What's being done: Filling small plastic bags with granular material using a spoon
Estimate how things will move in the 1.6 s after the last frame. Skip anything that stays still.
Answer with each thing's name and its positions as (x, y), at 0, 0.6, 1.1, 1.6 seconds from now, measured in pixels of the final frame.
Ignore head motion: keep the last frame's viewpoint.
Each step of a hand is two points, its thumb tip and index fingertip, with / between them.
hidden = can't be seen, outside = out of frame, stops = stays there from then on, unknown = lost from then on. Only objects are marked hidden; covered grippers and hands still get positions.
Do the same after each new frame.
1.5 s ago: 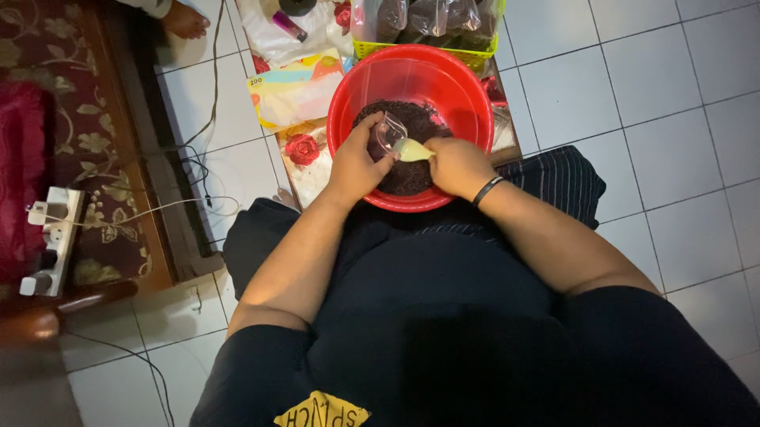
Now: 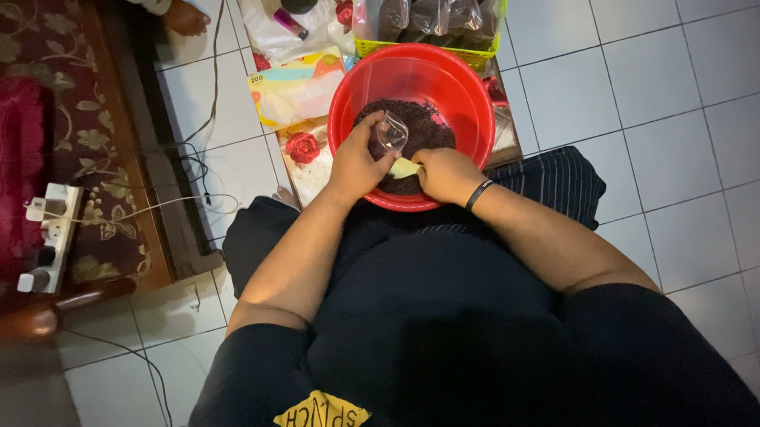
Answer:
pale yellow plastic spoon: (405, 168) (433, 122) (427, 123) (405, 172)
right hand: (418, 171)/(415, 164) (455, 135)/(452, 120) (446, 138)/(443, 122) (421, 176)/(414, 167)

